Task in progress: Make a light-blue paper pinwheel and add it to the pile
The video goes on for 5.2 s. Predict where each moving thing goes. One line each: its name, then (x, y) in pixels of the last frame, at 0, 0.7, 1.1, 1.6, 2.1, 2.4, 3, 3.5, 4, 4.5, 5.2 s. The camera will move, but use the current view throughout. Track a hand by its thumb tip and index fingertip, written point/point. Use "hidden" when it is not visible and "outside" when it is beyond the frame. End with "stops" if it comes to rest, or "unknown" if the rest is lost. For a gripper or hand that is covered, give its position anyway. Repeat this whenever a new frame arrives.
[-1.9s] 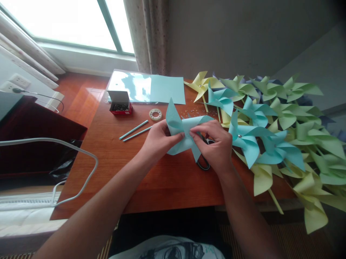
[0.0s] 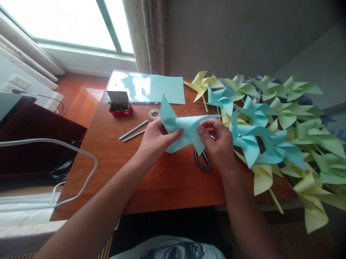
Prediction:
light-blue paper pinwheel: (185, 129) (185, 130) (186, 131) (186, 130) (186, 130) (189, 133) (190, 134) (191, 135) (191, 135) (184, 127) (182, 125)
left hand: (185, 133)/(178, 129) (190, 137)/(183, 131) (190, 136)/(185, 129) (191, 137)/(186, 128) (191, 137)/(183, 131) (189, 138)/(186, 129) (189, 141)/(186, 132) (190, 141)/(187, 134) (190, 141)/(187, 134) (185, 131)/(180, 124) (186, 132)/(179, 128)
right hand: (197, 128)/(199, 128) (188, 135)/(199, 141) (189, 134)/(203, 142) (190, 135)/(201, 141) (189, 135)/(201, 143) (200, 130)/(196, 131) (193, 139)/(193, 137) (192, 139)/(192, 137) unknown

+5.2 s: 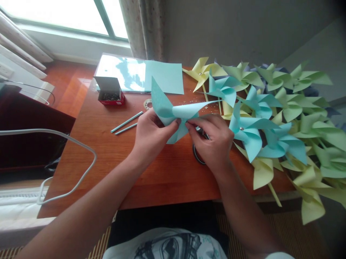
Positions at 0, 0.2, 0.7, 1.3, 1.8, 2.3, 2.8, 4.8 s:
light-blue paper pinwheel: (180, 116) (180, 116) (182, 117) (183, 117) (184, 116) (187, 122) (191, 122) hidden
light-blue paper stick: (129, 128) (129, 128) (129, 128) (129, 128) (129, 128) (129, 128) (129, 128) (173, 138)
small metal thumbtack: hidden hidden (185, 122) (186, 122) (186, 120) (190, 127) (193, 126) hidden
left hand: (184, 124)/(176, 120) (185, 124)/(176, 121) (186, 125)/(177, 123) (190, 124)/(180, 122) (187, 122)/(179, 121) (191, 133)/(183, 128) (190, 124)/(187, 121) (188, 123)/(187, 125)
right hand: (190, 123)/(186, 124) (189, 123)/(187, 124) (189, 124)/(189, 125) (191, 123)/(189, 124) (205, 116)/(203, 109) (190, 132)/(192, 123) (195, 126)/(197, 120) unknown

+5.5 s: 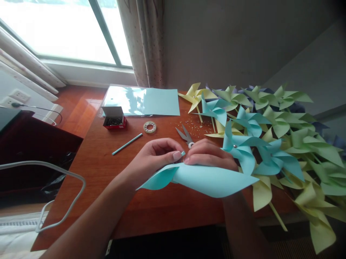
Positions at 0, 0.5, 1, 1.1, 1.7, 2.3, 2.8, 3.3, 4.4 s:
left hand: (184, 156)/(182, 155) (182, 155)/(181, 156) (184, 156)/(183, 156) (184, 157)/(182, 155) (182, 155)/(180, 157) (182, 156)/(179, 158) (183, 158)/(178, 160) (183, 159)/(179, 163) (182, 159)/(179, 164)
right hand: (192, 170)/(183, 167) (191, 164)/(183, 165) (188, 166)/(183, 165) (188, 166)/(182, 165) (188, 164)/(182, 166) (188, 163)/(182, 166) (187, 163)/(181, 166) (185, 164)/(181, 168) (182, 166)/(182, 166)

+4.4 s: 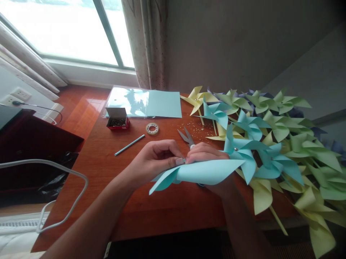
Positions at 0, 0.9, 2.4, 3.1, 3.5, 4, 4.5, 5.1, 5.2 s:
light-blue paper pinwheel: (189, 173) (191, 175) (180, 125) (175, 122) (177, 124) (176, 120) (181, 118) stops
light-blue paper stick: hidden (184, 162) (171, 154) (173, 148) (180, 150) (188, 149) stops
small metal thumbtack: hidden hidden (180, 125) (174, 121) (177, 124) hidden hidden (181, 120) (181, 119)
left hand: (186, 161)/(183, 165) (187, 162)/(187, 164) (178, 146)/(178, 140) (176, 141)/(173, 141) (180, 145)/(180, 148) (152, 137)/(151, 116) (166, 143)/(168, 122) (165, 135)/(164, 125) (164, 135)/(164, 125)
right hand: (186, 168)/(186, 168) (191, 171)/(187, 167) (208, 136)/(193, 146) (208, 138)/(192, 146) (180, 155)/(175, 159) (188, 149)/(185, 152) stops

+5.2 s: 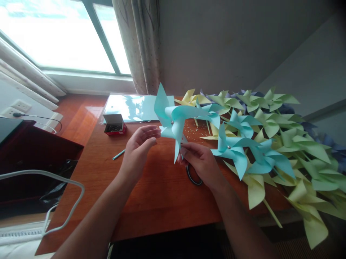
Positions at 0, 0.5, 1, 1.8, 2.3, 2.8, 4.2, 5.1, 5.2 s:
light-blue paper pinwheel: (173, 121) (178, 121) (175, 121) (181, 118) (180, 123) (171, 123) (184, 145) (188, 144) (188, 144)
light-blue paper stick: (181, 147) (180, 148) (179, 147) (182, 144) (177, 149) (167, 152) hidden hidden hidden
small metal thumbtack: (172, 122) (176, 121) (174, 121) (181, 118) (180, 123) (171, 124) hidden hidden hidden
left hand: (158, 137)/(158, 129) (166, 143)/(167, 139) (167, 144)/(166, 135) (164, 140)/(158, 132) (174, 145)/(180, 145) (172, 144)/(173, 142) (173, 151)/(176, 155) (176, 154)/(178, 156) (176, 153)/(178, 155)
right hand: (180, 149)/(177, 154) (180, 150)/(175, 154) (178, 149)/(174, 154) (182, 147)/(178, 150) (173, 154)/(171, 158) (203, 135)/(195, 136) (190, 148)/(194, 142) (191, 146)/(197, 145) (192, 146)/(197, 145)

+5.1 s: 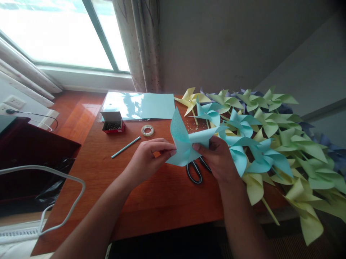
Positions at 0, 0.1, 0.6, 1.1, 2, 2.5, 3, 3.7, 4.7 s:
light-blue paper pinwheel: (188, 143) (188, 143) (185, 136) (169, 120) (168, 119) (166, 116) (167, 115) (168, 116) (165, 117)
small metal thumbtack: hidden hidden (186, 135) (167, 120) hidden hidden hidden hidden hidden
left hand: (176, 153)/(178, 155) (176, 152)/(178, 154) (175, 149)/(174, 151) (173, 145)/(174, 142) (169, 143)/(174, 145) (167, 148)/(173, 144) (170, 143)/(166, 143) (165, 138)/(162, 140) (151, 130)/(151, 137)
right hand: (192, 145)/(197, 144) (192, 145)/(197, 144) (211, 131)/(202, 128) (172, 154)/(167, 158) (177, 147)/(175, 150) stops

